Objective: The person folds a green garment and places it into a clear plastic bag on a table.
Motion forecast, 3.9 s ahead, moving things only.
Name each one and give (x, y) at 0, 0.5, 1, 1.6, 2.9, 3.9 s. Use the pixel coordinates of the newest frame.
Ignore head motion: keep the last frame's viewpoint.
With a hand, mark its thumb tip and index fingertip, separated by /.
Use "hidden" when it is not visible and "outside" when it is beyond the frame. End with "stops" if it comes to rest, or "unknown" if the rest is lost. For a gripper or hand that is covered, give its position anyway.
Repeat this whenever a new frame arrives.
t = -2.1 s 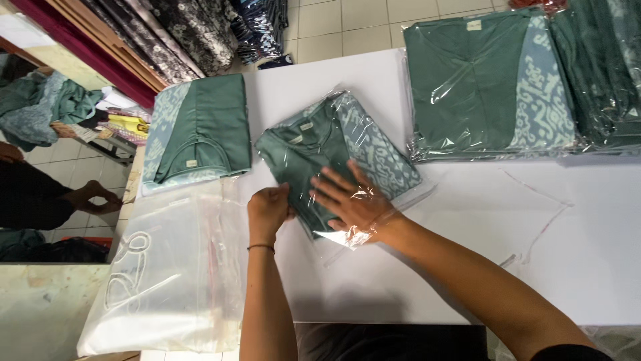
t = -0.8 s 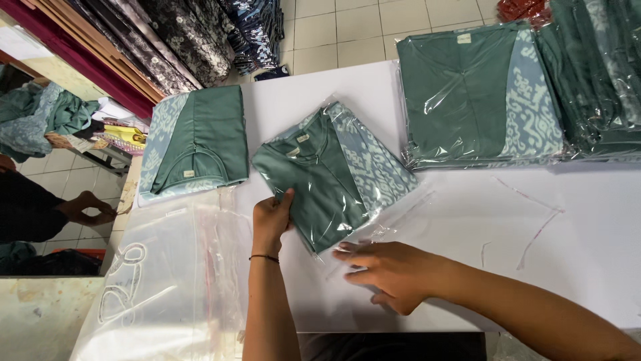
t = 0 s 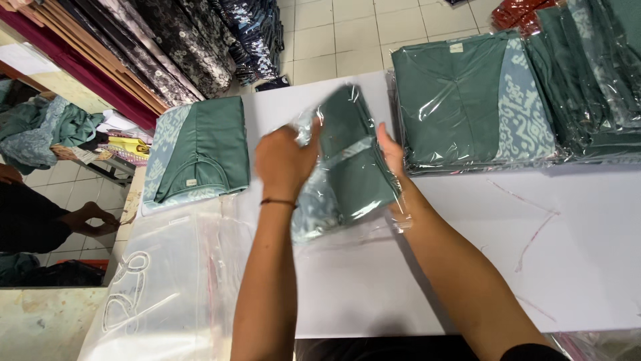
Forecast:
green garment in clear plastic bag: (339, 160) (344, 189) (332, 181) (338, 179) (335, 165) (334, 165)
left hand: (321, 124)/(297, 143) (302, 206)/(283, 203) (321, 257)/(300, 201) (311, 253)/(322, 223) (306, 236)/(323, 212) (328, 171)/(325, 150)
right hand: (379, 133)/(357, 134) (364, 170)/(375, 171) (360, 227)/(368, 182) (385, 229)/(388, 193) (390, 207)/(388, 199) (330, 165)/(332, 138)

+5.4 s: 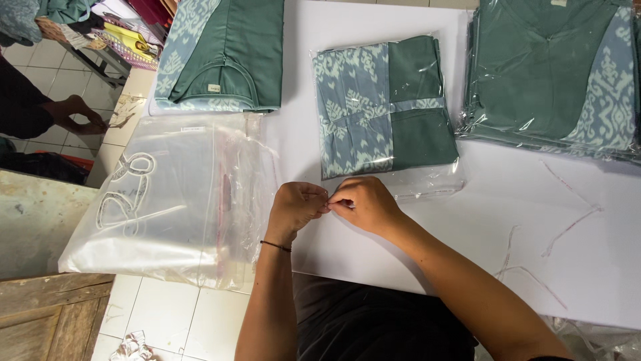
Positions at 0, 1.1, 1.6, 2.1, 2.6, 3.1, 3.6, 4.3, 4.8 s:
green garment in clear plastic bag: (384, 108) (386, 108) (390, 108) (392, 110) (388, 106) (394, 84) (391, 93) (385, 99) (386, 101)
thin adhesive backing strip: (391, 195) (488, 187) (578, 160) stops
left hand: (327, 199)/(324, 197) (322, 199)/(323, 194) (319, 195)/(322, 186) (333, 197)/(333, 195) (341, 187)/(346, 185) (311, 138)/(314, 144) (313, 131)/(313, 145) (311, 136)/(305, 148) (321, 142)/(312, 140)
right hand: (331, 203)/(331, 204) (543, 191)/(541, 189) (621, 206)/outside (476, 173)/(468, 174) (452, 176)/(447, 180) (460, 143)/(461, 143) (465, 129)/(459, 129) (452, 143)/(454, 140) (441, 148)/(453, 147)

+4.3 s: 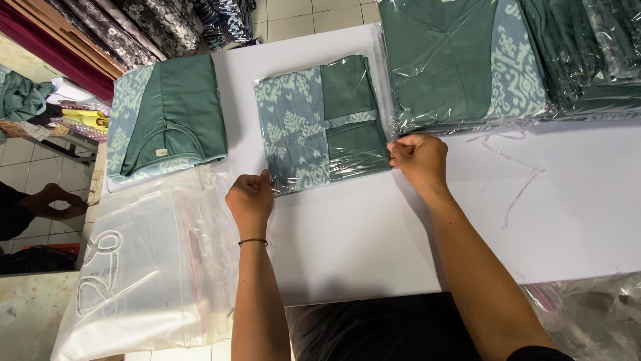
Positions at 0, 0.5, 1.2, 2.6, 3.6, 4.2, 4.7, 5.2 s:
green garment in clear plastic bag: (322, 123) (322, 124) (316, 120) (318, 126) (362, 148) outside outside outside
left hand: (265, 174)/(262, 186) (273, 177)/(264, 178) (311, 116)/(301, 85) (317, 128)/(308, 109) (275, 125)/(274, 148) outside (438, 8)/outside (445, 65)/(427, 33)
right hand: (393, 147)/(394, 144) (387, 153)/(396, 150) (312, 112)/(317, 78) (315, 131)/(322, 99) (402, 152)/(403, 152) (510, 85)/(511, 80) (519, 92)/(548, 73) (451, 56)/(469, 25)

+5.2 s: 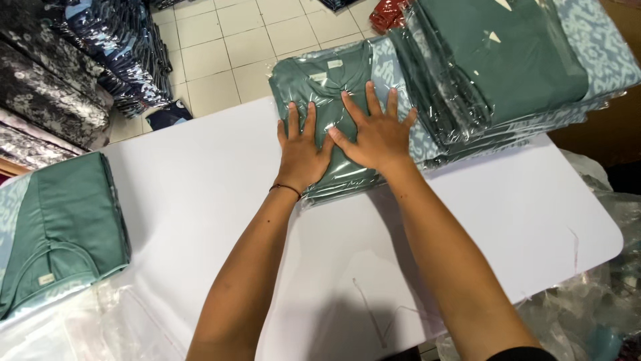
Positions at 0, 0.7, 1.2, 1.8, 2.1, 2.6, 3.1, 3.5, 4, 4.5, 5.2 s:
green garment in clear plastic bag: (351, 112) (356, 111) (366, 105) stops
green garment with blue patterned panel: (58, 231) (58, 231) (58, 231) (58, 231) (58, 231) (57, 227) (64, 223) (102, 224) (176, 220) (255, 237) (248, 243)
left hand: (333, 134)/(313, 106) (330, 138)/(311, 115) (322, 192)/(311, 155) (145, 250)/(119, 229) (146, 253)/(111, 231) (132, 261)/(116, 231) (86, 245)/(80, 228) (139, 253)/(132, 237) (81, 274)/(86, 260) (160, 212)/(183, 212) (254, 264)/(195, 262)
right hand: (334, 131)/(345, 98) (329, 133)/(342, 101) (346, 138)/(354, 116) (185, 250)/(181, 223) (241, 232)/(227, 210) (177, 268)/(162, 251) (150, 246)/(133, 239) (145, 185)/(101, 219) (235, 165)/(175, 199) (286, 240)/(288, 204) (274, 241)/(278, 206)

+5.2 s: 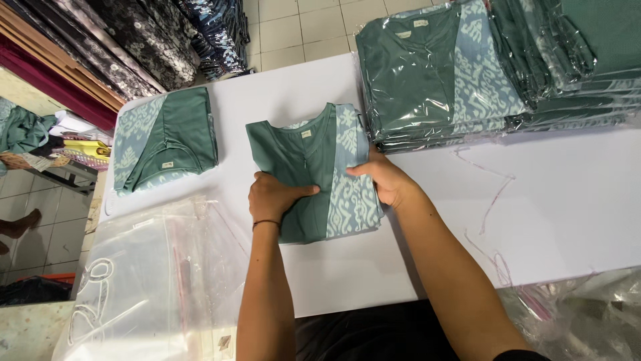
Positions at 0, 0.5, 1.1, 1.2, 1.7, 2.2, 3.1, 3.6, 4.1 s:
green garment with blue patterned panel: (314, 175) (311, 164) (321, 171) (320, 170) (324, 170) (323, 170) (318, 167) (292, 165) (316, 160)
clear plastic bag: (205, 256) (205, 256) (205, 256) (183, 269) (192, 258) (223, 251) (231, 218) (191, 198) (212, 92)
left hand: (319, 189)/(268, 183) (312, 173)/(304, 168) (250, 237)/(213, 241) (264, 239)/(232, 242) (242, 223)/(237, 226) (240, 218)/(257, 198) (240, 166)/(247, 157) (193, 114)/(192, 111) (187, 50)/(178, 41)
right hand: (340, 173)/(345, 147) (311, 140)/(340, 138) (318, 169)/(335, 149) (318, 169)/(335, 148) (319, 170)/(336, 149) (321, 169)/(337, 150) (330, 168)/(333, 129) (306, 165)/(308, 125) (328, 163)/(335, 121)

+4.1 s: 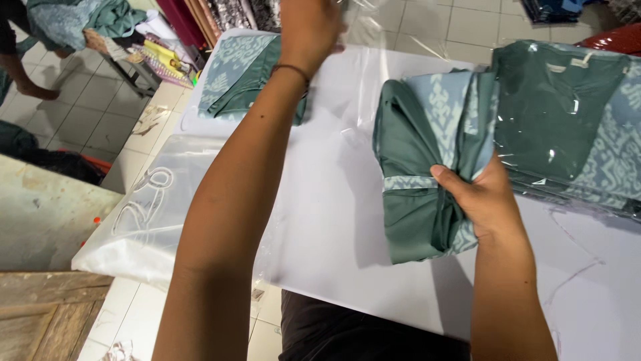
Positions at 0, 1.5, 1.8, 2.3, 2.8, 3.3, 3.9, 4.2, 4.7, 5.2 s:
green garment with blue patterned panel: (433, 165) (434, 184) (440, 190) (423, 186) (406, 210) (412, 216) (409, 185) (423, 158) (406, 170) (400, 169)
clear plastic bag: (371, 55) (355, 106) (358, 106) (356, 111) (363, 130) (373, 135) (443, 118) (454, 108) (414, 97) (424, 108)
left hand: (352, 0)/outside (358, 149)/(366, 136) (361, 152)/(369, 133) (373, 195)/(374, 158) (346, 178)/(368, 151) (356, 165)/(400, 135) (401, 202)/(458, 175) (422, 258)/(449, 281) (342, 103)/(387, 95) (385, 147)/(376, 139)
right hand: (434, 171)/(460, 131) (437, 188)/(460, 157) (447, 195)/(468, 166) (434, 197)/(475, 155) (425, 220)/(394, 188) (420, 213)/(386, 189) (414, 198)/(421, 196) (416, 193)/(427, 172) (413, 193)/(433, 169) (419, 181)/(450, 144)

